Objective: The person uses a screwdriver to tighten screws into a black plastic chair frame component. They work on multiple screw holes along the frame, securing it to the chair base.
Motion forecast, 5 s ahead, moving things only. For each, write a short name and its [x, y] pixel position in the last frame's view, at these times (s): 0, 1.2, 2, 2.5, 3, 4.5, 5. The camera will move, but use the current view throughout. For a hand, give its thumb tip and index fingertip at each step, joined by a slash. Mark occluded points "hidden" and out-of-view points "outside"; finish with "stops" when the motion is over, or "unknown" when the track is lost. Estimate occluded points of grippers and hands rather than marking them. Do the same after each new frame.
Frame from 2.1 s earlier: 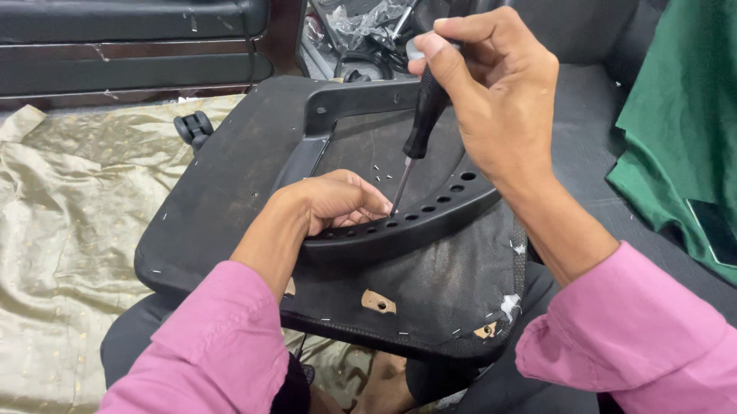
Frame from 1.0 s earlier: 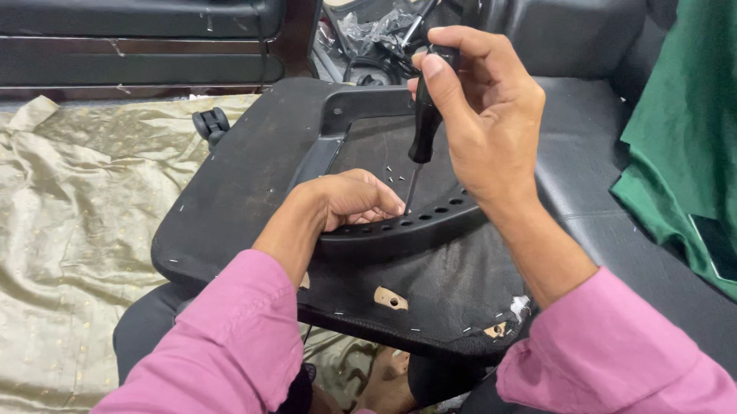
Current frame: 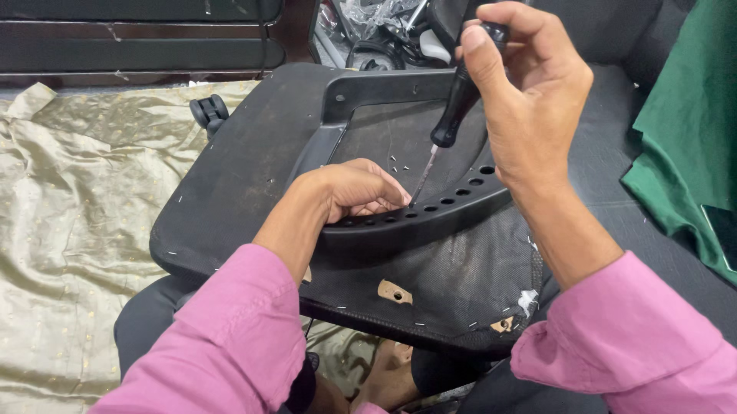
left hand: [405, 202]/[407, 206] [400, 202]/[404, 206] [404, 214]/[406, 216] [396, 214]/[403, 210] [395, 214]/[404, 211] [405, 217]/[403, 220] [406, 213]/[407, 216]
right hand: [471, 37]/[482, 18] [464, 27]/[477, 15] [451, 41]/[485, 20] [467, 19]/[486, 10] [485, 28]/[470, 15] [464, 36]/[505, 14] [469, 27]/[481, 9]

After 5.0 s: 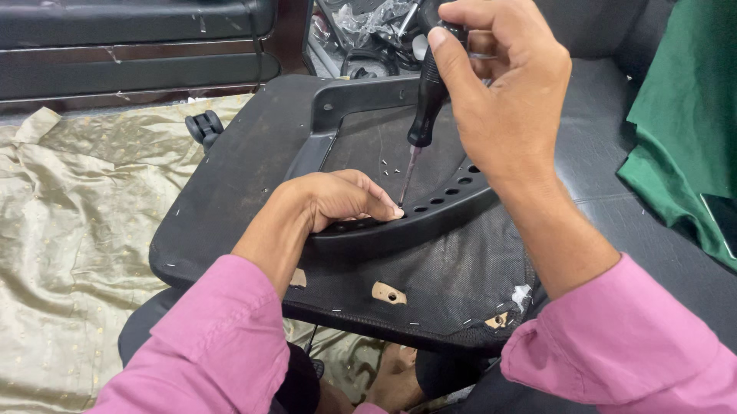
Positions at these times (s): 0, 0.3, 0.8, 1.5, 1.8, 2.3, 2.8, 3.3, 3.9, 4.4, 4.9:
black-handled screwdriver: [426, 115] [421, 116] [414, 113] [422, 118] [420, 115] [425, 118] [428, 113] [442, 104] [469, 121] [473, 122] [476, 125]
small dark screw: [401, 206] [401, 206] [401, 206] [401, 206] [403, 206] [404, 206] [403, 204] [402, 192] [404, 176] stops
left hand: [398, 218]/[400, 220] [395, 217]/[397, 218] [395, 215]/[396, 217] [397, 215]/[395, 217] [397, 214]/[395, 217] [396, 210]/[397, 216] [396, 211]/[396, 218] [396, 210]/[396, 216] [389, 185]/[386, 188] [399, 179]/[391, 175] [401, 178]/[394, 175]
right hand: [438, 36]/[447, 18] [413, 68]/[437, 21] [397, 76]/[417, 9] [407, 50]/[427, 9] [419, 52]/[422, 6] [411, 67]/[433, 20] [426, 54]/outside [449, 46]/outside [493, 81]/[525, 58] [499, 87]/[531, 66] [500, 90]/[534, 68]

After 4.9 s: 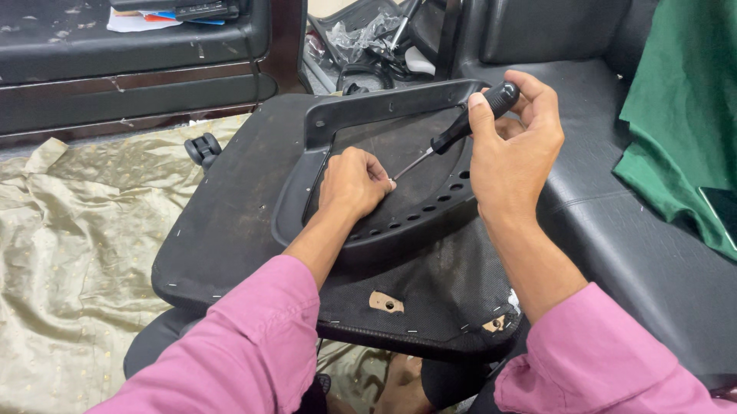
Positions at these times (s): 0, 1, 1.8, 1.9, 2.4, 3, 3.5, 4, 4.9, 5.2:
black-handled screwdriver: [455, 132] [461, 136] [459, 138] [451, 138] [473, 117] [424, 136] [404, 145] [380, 141] [342, 155] [341, 148]
black plastic armrest frame with holes: [409, 231] [409, 231] [408, 229] [407, 230] [404, 226] [409, 225] [407, 230] [402, 238] [403, 244] [396, 243]
left hand: [390, 187]/[383, 184] [386, 187]/[382, 185] [312, 182]/[307, 159] [308, 184]/[307, 163] [289, 197]/[299, 182] [322, 192]/[317, 180] [368, 179]/[369, 200] [370, 191]/[370, 201] [359, 183]/[369, 189] [341, 191]/[360, 224]
right hand: [475, 98]/[507, 75] [478, 103]/[510, 78] [476, 97]/[522, 67] [469, 94]/[516, 63] [500, 57]/[554, 31] [425, 98]/[461, 57] [390, 137]/[414, 70] [369, 115]/[399, 32] [282, 115]/[326, 67] [297, 109]/[319, 49]

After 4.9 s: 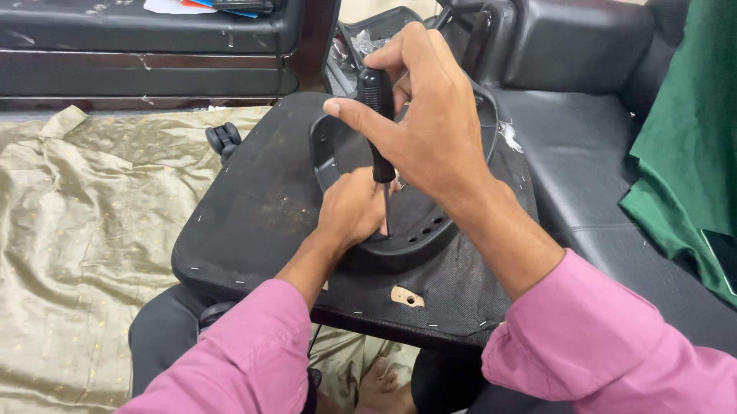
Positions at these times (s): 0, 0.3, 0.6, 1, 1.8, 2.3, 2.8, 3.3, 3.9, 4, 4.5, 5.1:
black-handled screwdriver: [381, 149] [382, 142] [375, 140] [389, 139] [393, 141] [402, 139] [405, 137] [383, 137] [398, 135] [396, 135] [403, 135] [402, 134]
left hand: [382, 180]/[389, 188] [369, 186]/[381, 220] [368, 183]/[378, 226] [363, 179]/[378, 225] [368, 177]/[380, 223] [366, 180]/[376, 216] [362, 180]/[375, 208] [361, 180]/[374, 210] [366, 179]/[375, 212] [366, 180]/[375, 211] [365, 180]/[373, 211] [379, 181]/[380, 222]
right hand: [328, 106]/[378, 64] [346, 101]/[375, 47] [341, 112]/[374, 55] [383, 101]/[397, 58] [367, 79]/[381, 44] [385, 73]/[401, 45] [391, 56]/[400, 36] [374, 87]/[367, 53] [391, 72]/[385, 44] [399, 69]/[387, 40] [381, 91]/[404, 46] [409, 58]/[410, 43]

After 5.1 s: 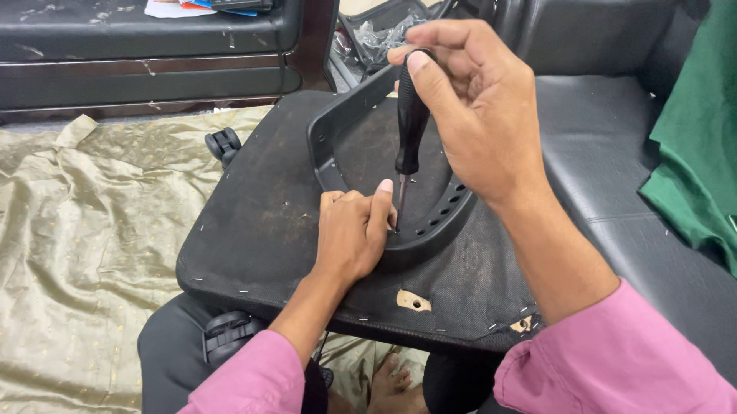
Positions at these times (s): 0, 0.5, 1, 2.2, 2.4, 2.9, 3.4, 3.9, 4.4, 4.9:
left hand: [386, 186]/[388, 227] [399, 183]/[387, 232] [397, 185]/[389, 229] [398, 184]/[386, 231] [398, 186]/[387, 227] [399, 184]/[386, 226] stops
right hand: [415, 59]/[416, 43] [387, 73]/[412, 44] [386, 72]/[404, 43] [392, 88]/[417, 53] [394, 80]/[398, 44] [396, 63]/[408, 40] [389, 84]/[416, 52] [415, 71]/[416, 38] [378, 99]/[390, 39] [392, 86]/[393, 44]

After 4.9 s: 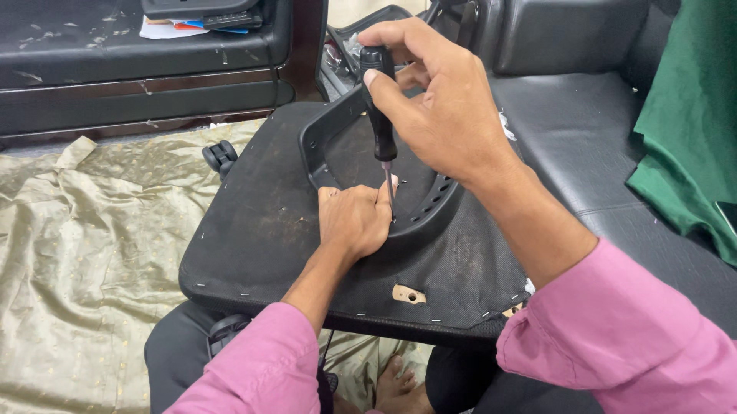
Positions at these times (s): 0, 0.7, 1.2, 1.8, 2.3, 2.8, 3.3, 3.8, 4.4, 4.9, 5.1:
black-handled screwdriver: [383, 133] [387, 134] [391, 132] [393, 134] [398, 135] [401, 137] [398, 133] [401, 138] [402, 135] [419, 121] [428, 115]
small dark screw: [394, 221] [395, 220] [393, 219] [392, 220] [395, 220] [396, 221] [393, 220] [394, 220] [395, 221] [394, 207] [400, 198]
left hand: [393, 180]/[378, 225] [396, 180]/[381, 227] [395, 181]/[378, 230] [395, 184]/[377, 229] [395, 182]/[377, 230] [395, 184]/[379, 228] [395, 183]/[378, 229] [394, 182]/[379, 226] [395, 184]/[379, 222] [391, 193]/[394, 209] [393, 212]/[398, 201]
right hand: [372, 84]/[371, 46] [362, 77]/[367, 41] [380, 90]/[385, 44] [381, 70]/[382, 39] [395, 76]/[391, 46] [382, 82]/[393, 46] [393, 89]/[398, 39] [376, 100]/[394, 43] [398, 96]/[404, 30] [410, 79]/[427, 35] [420, 73]/[442, 28]

